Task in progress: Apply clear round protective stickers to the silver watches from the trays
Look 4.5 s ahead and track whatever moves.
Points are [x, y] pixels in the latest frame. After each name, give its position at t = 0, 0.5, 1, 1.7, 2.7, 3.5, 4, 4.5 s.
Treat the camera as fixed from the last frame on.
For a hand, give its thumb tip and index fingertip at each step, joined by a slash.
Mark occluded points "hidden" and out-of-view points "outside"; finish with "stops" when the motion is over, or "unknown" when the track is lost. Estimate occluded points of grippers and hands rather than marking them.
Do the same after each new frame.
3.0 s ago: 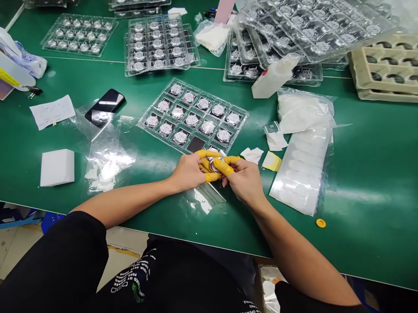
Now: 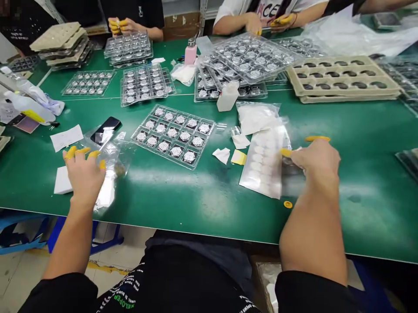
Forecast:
clear plastic watch tray: [173, 133] [179, 133] [186, 134] stops
clear sheet of round stickers: [292, 170] hidden hidden [186, 163] [191, 183] [184, 190] [193, 189] [169, 201]
left hand: [106, 161]/[104, 155] [175, 158]/[172, 155] [177, 156]/[176, 131] [178, 153]/[173, 135] [200, 179]/[200, 150] [195, 170]/[192, 155] [198, 173]/[203, 164] [197, 171]/[202, 159]

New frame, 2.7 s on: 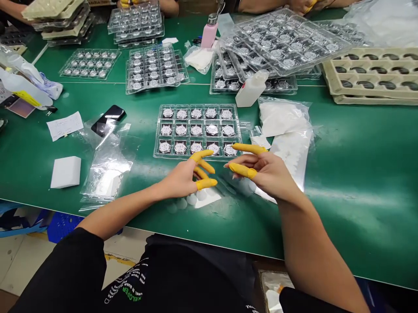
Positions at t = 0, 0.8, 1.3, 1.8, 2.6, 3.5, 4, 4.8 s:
clear sheet of round stickers: [202, 190] [193, 195] [203, 196] [176, 209] [213, 180] [196, 206] [195, 205] [194, 208]
left hand: [213, 186]/[215, 152] [207, 174]/[205, 157] [213, 181]/[215, 167] [213, 179]/[216, 162] [213, 180]/[207, 154] [209, 181]/[216, 165] [207, 175]/[210, 167] [208, 178]/[212, 171]
right hand: [231, 167]/[230, 150] [218, 158]/[228, 140] [223, 170]/[238, 138] [226, 171]/[235, 140] [230, 168]/[234, 145] [212, 168]/[221, 149] [233, 146]/[238, 144] [217, 126]/[220, 126]

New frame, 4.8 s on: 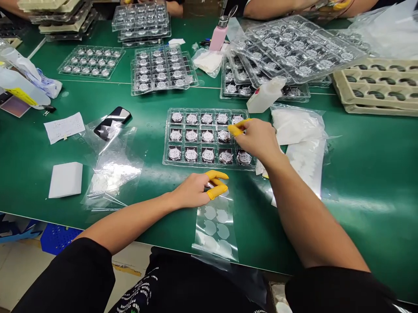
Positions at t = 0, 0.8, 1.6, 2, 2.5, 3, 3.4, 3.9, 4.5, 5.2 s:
silver watch: [223, 136] [220, 177] [216, 176] [215, 177] [215, 177] [215, 177] [223, 187] [219, 180] [212, 169] [216, 177]
clear sheet of round stickers: [216, 226] [221, 222] [221, 222] [221, 222] [221, 222] [221, 222] [221, 222] [221, 222] [221, 220] [215, 226]
small white wiping cloth: [290, 154] [290, 154] [270, 168] [227, 179] [236, 176] [237, 178] [264, 173] hidden hidden [266, 173]
left hand: [227, 190]/[228, 181] [226, 193]/[221, 166] [222, 190]/[218, 170] [219, 191]/[219, 170] [221, 191]/[218, 170] [221, 191]/[218, 171] [222, 196]/[226, 180] [223, 192]/[221, 173] [222, 183]/[213, 162] [221, 192]/[219, 170]
right hand: [230, 133]/[233, 132] [221, 175]/[225, 166] [259, 166]/[261, 160] [225, 179]/[219, 176] [223, 177]/[222, 178] [221, 178]/[219, 178] [251, 166]/[257, 158] [229, 176]/[236, 164] [237, 181]/[233, 181] [222, 180]/[221, 177]

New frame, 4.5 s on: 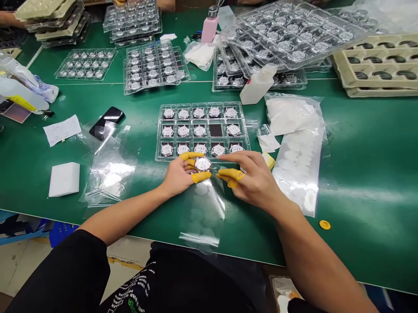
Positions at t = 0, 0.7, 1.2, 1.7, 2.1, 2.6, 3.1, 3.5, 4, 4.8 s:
silver watch: [202, 163] [206, 172] [206, 172] [206, 172] [206, 172] [205, 173] [207, 172] [205, 173] [206, 172] [209, 171]
clear sheet of round stickers: [204, 211] [195, 216] stops
left hand: [210, 177]/[203, 157] [211, 186]/[210, 164] [212, 186]/[210, 165] [211, 186]/[210, 166] [210, 185]/[210, 165] [209, 187]/[210, 166] [211, 187]/[211, 165] [212, 187]/[210, 165] [211, 186]/[210, 166] [211, 187]/[211, 162]
right hand: [225, 174]/[221, 175] [210, 173]/[212, 171] [209, 173]/[212, 172] [209, 173]/[211, 172] [227, 160]/[225, 160] [204, 173]/[210, 178] [212, 168]/[214, 177] [206, 172]/[210, 177] [209, 173]/[209, 176] [215, 165]/[221, 158]

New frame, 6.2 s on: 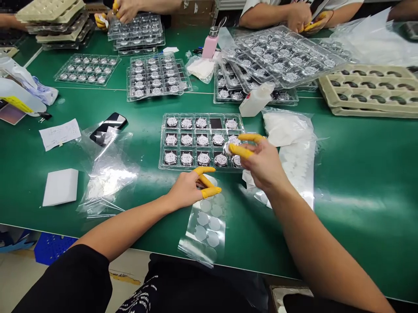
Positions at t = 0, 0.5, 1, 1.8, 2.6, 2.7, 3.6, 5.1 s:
silver watch: [229, 149] [216, 187] [213, 180] [210, 181] [208, 182] [212, 180] [208, 181] [216, 183]
clear sheet of round stickers: [206, 223] [213, 230] stops
small white wiping cloth: [249, 179] [249, 179] [252, 181] [224, 184] [223, 183] [230, 178] [222, 182] hidden
left hand: [220, 194]/[215, 172] [219, 205]/[218, 180] [217, 196]/[213, 174] [215, 196]/[213, 175] [216, 196]/[213, 174] [216, 196]/[213, 174] [216, 194]/[214, 173] [214, 191]/[214, 174]
right hand: [222, 150]/[232, 141] [215, 190]/[219, 171] [251, 182]/[259, 189] [216, 180]/[214, 180] [215, 180]/[212, 180] [215, 179]/[213, 179] [215, 180]/[213, 181] [227, 176]/[229, 161]

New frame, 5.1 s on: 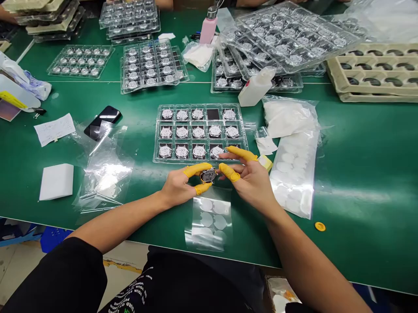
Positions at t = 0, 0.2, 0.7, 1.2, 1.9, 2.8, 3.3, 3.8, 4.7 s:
silver watch: [208, 176] [207, 174] [210, 177] [212, 179] [213, 183] [214, 188] [214, 186] [207, 171] [206, 172]
left hand: [208, 183]/[208, 167] [207, 182]/[207, 165] [210, 184]/[213, 170] [212, 190]/[215, 172] [212, 192]/[216, 176] [212, 194]/[219, 183] [213, 194]/[218, 182] [211, 184]/[208, 163] [210, 185]/[208, 164]
right hand: [221, 167]/[223, 152] [219, 169]/[222, 157] [217, 169]/[220, 156] [217, 172]/[220, 179] [220, 176]/[218, 167] [228, 173]/[224, 171] [225, 167]/[224, 168] [218, 167]/[219, 167] [214, 172]/[214, 171]

